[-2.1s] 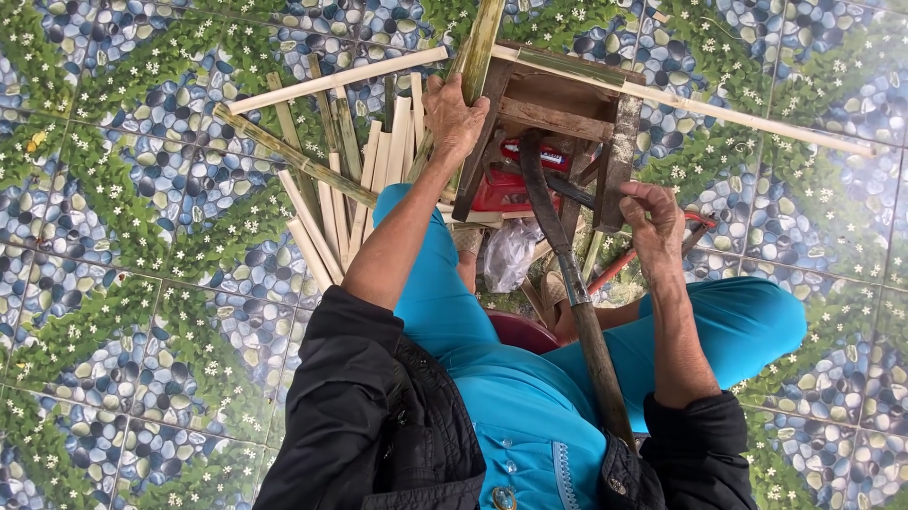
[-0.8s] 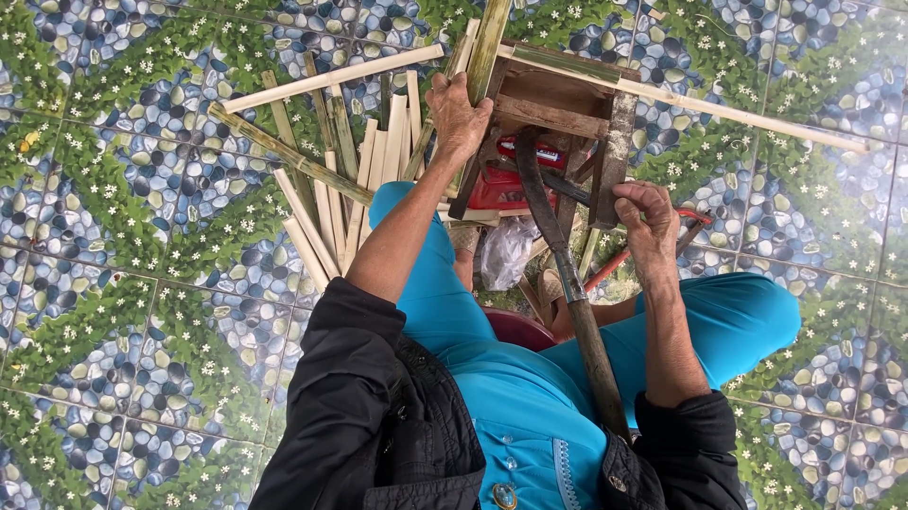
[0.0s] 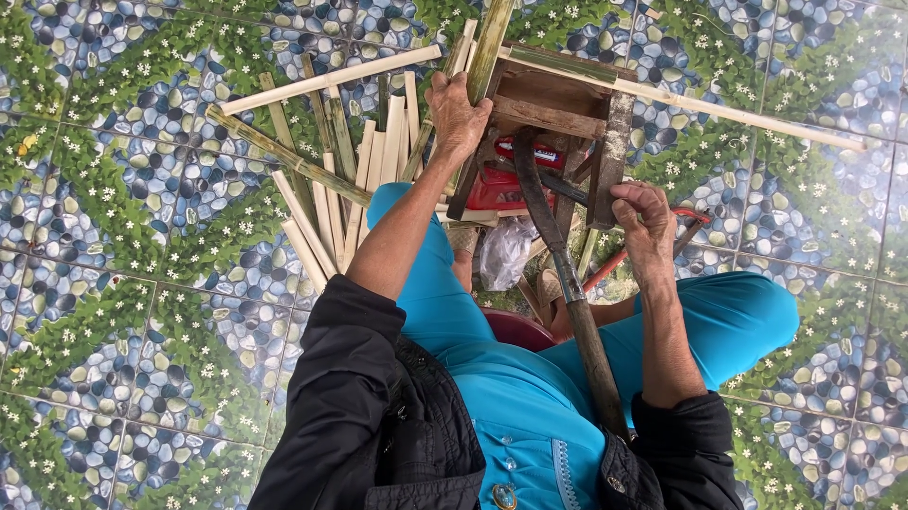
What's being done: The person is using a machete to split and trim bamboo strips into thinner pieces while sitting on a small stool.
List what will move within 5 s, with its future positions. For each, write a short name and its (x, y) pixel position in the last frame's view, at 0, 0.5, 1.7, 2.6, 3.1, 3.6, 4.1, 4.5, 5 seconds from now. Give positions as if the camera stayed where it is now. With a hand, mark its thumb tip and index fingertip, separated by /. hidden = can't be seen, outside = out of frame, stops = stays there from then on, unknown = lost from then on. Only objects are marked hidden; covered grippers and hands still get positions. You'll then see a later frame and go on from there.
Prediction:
right hand: (618, 203)/(614, 192) (618, 203)/(615, 191) (618, 203)/(614, 192) (618, 204)/(614, 192) (618, 201)/(614, 190) (617, 199)/(613, 189) (645, 138)/(639, 129) (610, 94)/(612, 58) (613, 88)/(608, 68)

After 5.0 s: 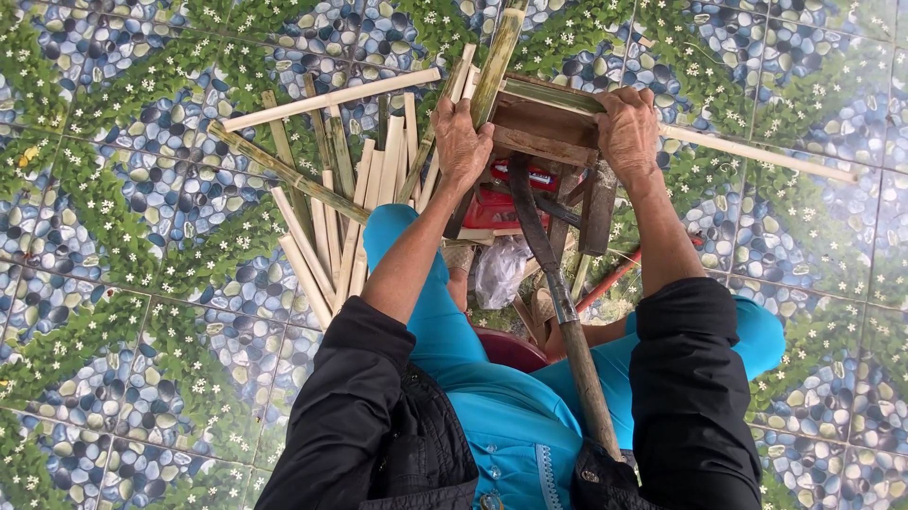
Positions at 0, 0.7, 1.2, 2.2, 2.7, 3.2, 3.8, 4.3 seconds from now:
left hand: (487, 124)/(470, 106) (488, 125)/(469, 82) (488, 125)/(469, 88) (488, 128)/(469, 99) stops
right hand: (604, 117)/(599, 98) (606, 115)/(596, 98) (606, 124)/(599, 96) (602, 119)/(601, 98) (600, 122)/(603, 97) (626, 124)/(617, 105) stops

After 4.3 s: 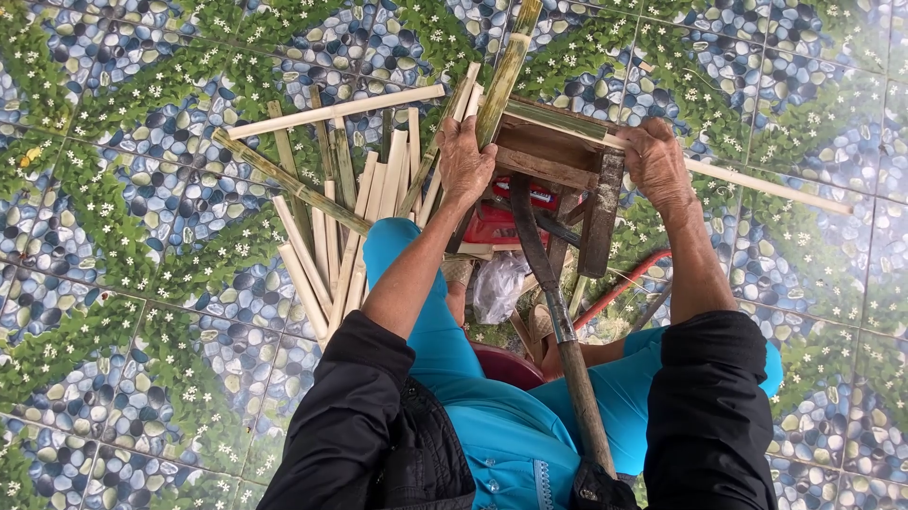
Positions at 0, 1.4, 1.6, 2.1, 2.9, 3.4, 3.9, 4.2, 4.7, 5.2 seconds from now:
left hand: (491, 150)/(473, 122) (490, 151)/(474, 125) (492, 148)/(474, 120) (496, 136)/(475, 109) (497, 122)/(483, 105) (496, 123)/(482, 104) (498, 126)/(483, 103) (501, 126)/(484, 107) (503, 122)/(488, 120) (503, 122)/(488, 114)
right hand: (629, 150)/(618, 135) (631, 154)/(620, 139) (631, 155)/(620, 139) (631, 157)/(619, 140) (632, 156)/(617, 139) (631, 154)/(619, 136) (633, 151)/(622, 133) (634, 149)/(621, 134) (450, 237)/(455, 219) (452, 224)/(458, 211)

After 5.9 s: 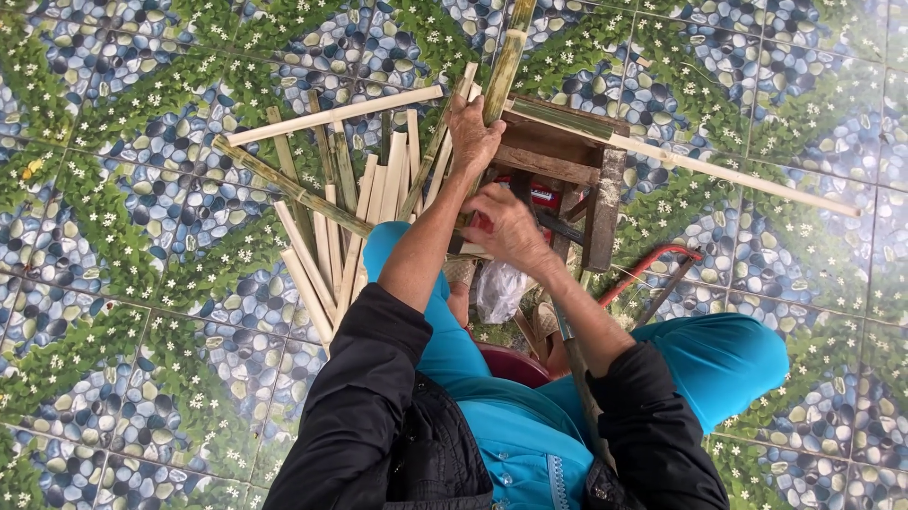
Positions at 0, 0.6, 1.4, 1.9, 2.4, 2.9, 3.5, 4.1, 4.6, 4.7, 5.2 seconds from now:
right hand: (467, 223)/(469, 209) (577, 126)/(579, 108) (572, 126)/(574, 108) (633, 124)/(629, 115) (636, 144)/(639, 131) (631, 151)/(632, 137) stops

